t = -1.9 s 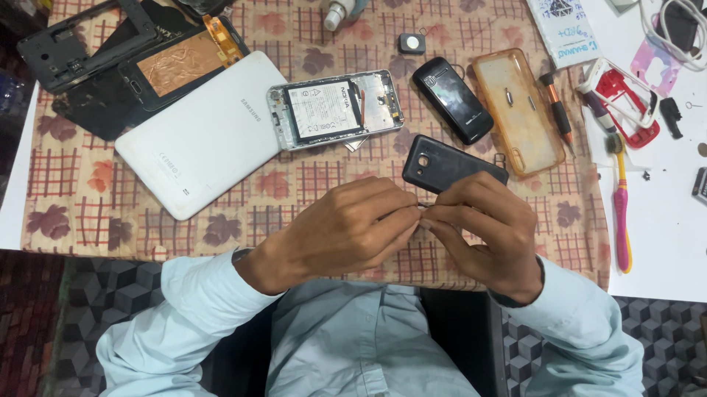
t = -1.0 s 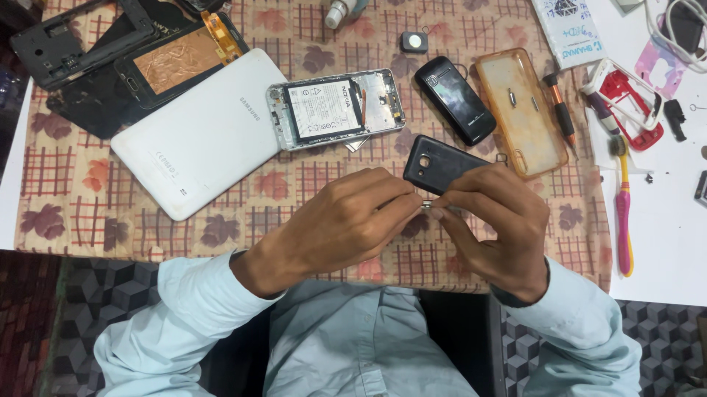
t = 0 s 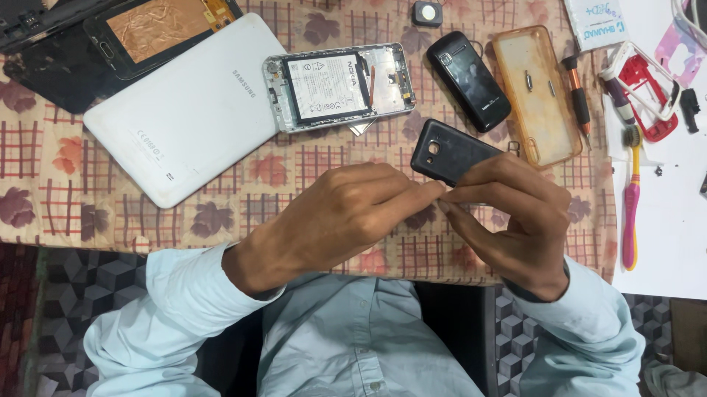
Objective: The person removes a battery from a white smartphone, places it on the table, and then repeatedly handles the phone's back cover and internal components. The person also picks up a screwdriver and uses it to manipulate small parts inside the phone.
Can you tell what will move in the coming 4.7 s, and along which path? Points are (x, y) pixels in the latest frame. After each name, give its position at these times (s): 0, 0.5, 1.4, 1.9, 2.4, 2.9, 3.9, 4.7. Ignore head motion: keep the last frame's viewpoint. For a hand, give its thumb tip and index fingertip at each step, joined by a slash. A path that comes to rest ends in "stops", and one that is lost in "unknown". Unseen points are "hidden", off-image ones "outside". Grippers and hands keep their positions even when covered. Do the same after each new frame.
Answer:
left hand: (416, 212)/(438, 191) (415, 213)/(436, 191) (419, 214)/(433, 195) (418, 207)/(421, 193) (409, 216)/(421, 198) (410, 208)/(429, 194) (420, 215)/(418, 207) (418, 214)/(418, 204)
right hand: (446, 209)/(451, 192) (442, 209)/(452, 193) (457, 206)/(453, 192) (457, 202)/(454, 197) (453, 206)/(454, 203) (455, 203)/(452, 205) (461, 207)/(450, 197) (444, 206)/(449, 202)

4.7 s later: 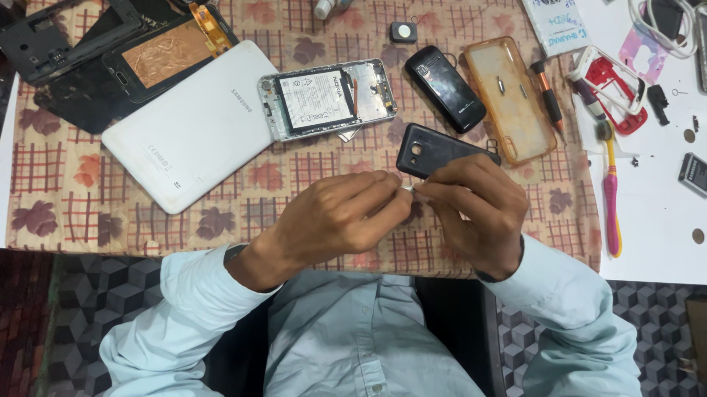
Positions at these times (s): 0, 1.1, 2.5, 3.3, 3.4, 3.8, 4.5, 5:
white smartphone with exposed battery: (407, 189) (408, 191) (412, 201) (410, 202) (410, 203) (410, 203) (413, 205) (418, 198)
left hand: (400, 201)/(398, 191) (394, 200)/(398, 193) (372, 246)/(385, 225) (374, 232)/(385, 174) (369, 234)/(384, 173) (364, 233)/(380, 172) (369, 236)/(389, 178) (389, 200)/(396, 156)
right hand: (423, 193)/(425, 187) (422, 195)/(425, 186) (407, 247)/(399, 232) (443, 231)/(435, 215) (448, 228)/(438, 214) (450, 224)/(444, 214) (446, 228)/(442, 220) (449, 185)/(451, 182)

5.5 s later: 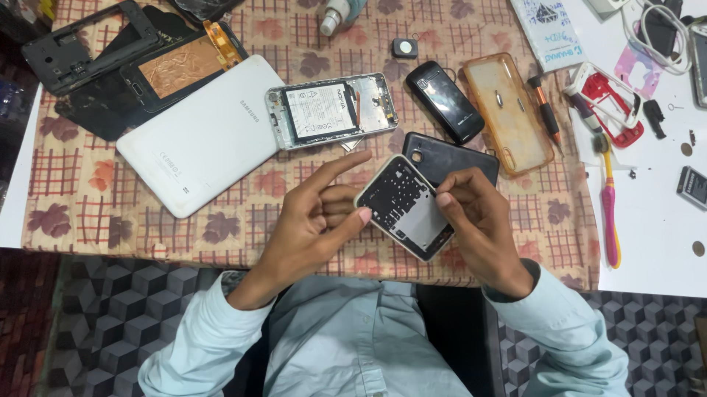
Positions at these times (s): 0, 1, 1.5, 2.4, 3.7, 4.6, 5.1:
white smartphone with exposed battery: (408, 207) (381, 211) (385, 215) (394, 211) (394, 207) (412, 249) (398, 237)
left hand: (366, 215)/(366, 156) (365, 215)/(361, 171) (368, 217)/(364, 165) (376, 221)/(372, 197) (373, 225)/(365, 197) (403, 260)/(414, 215) (363, 251)/(378, 235)
right hand: (441, 197)/(442, 192) (432, 212)/(430, 206) (429, 222)/(429, 215) (432, 219)/(435, 218) (451, 231)/(452, 225) (430, 277)/(431, 265) (434, 250)/(444, 244)

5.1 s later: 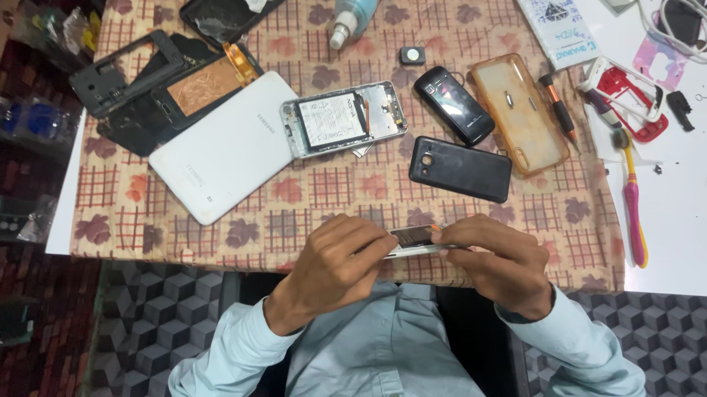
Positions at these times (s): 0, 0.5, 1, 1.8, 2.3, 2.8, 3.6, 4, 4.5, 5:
white smartphone with exposed battery: (409, 241) (406, 241) (407, 243) (396, 244) stops
right hand: (444, 254)/(452, 248) (442, 251)/(444, 246) (443, 256)/(444, 249) (407, 256)/(404, 253) (406, 255)/(392, 249) (400, 257)/(396, 250) (396, 258)/(393, 251) (396, 257)/(391, 250) (397, 264)/(392, 253) (390, 257)/(392, 257)

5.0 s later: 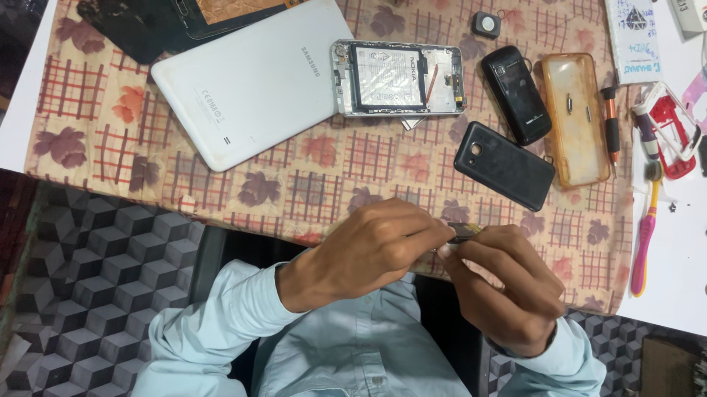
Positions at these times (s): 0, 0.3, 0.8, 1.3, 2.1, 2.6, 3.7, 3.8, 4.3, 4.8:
white smartphone with exposed battery: (453, 236) (449, 236) (441, 234) (434, 232) (427, 229) stops
left hand: (424, 242)/(448, 229) (427, 242)/(446, 228) (412, 234)/(446, 218) (409, 234)/(445, 220) (416, 232)/(458, 185) (437, 243)/(472, 178) (412, 227)/(474, 175) (424, 234)/(466, 179) (409, 229)/(473, 176) (406, 240)/(473, 171)
right hand: (445, 251)/(455, 253) (440, 258)/(452, 255) (449, 241)/(457, 240) (451, 233)/(451, 230) (453, 234)/(451, 225) (457, 236)/(447, 227) (452, 239)/(448, 229) (450, 243)/(447, 230) (450, 226)/(447, 213) (440, 233)/(449, 213)

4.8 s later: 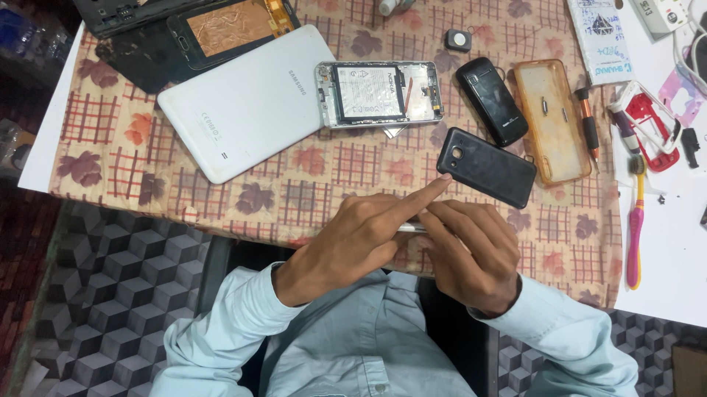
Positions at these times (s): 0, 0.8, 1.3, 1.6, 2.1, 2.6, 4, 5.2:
white smartphone with exposed battery: (411, 227) (407, 225) (434, 240) (426, 244) (419, 251) (416, 239) (415, 231) (423, 237)
left hand: (393, 242)/(443, 171) (397, 237)/(444, 166) (408, 253)/(441, 206) (389, 259)/(429, 237) (392, 286)/(434, 234) (388, 268)/(423, 204) (383, 250)/(412, 199) (389, 249)/(416, 203)
right hand: (422, 233)/(426, 212) (429, 231)/(422, 220) (532, 173)/(530, 168) (523, 165)/(522, 158) (525, 164)/(531, 145) (439, 282)/(436, 239) (443, 276)/(442, 227) (471, 259)/(456, 241)

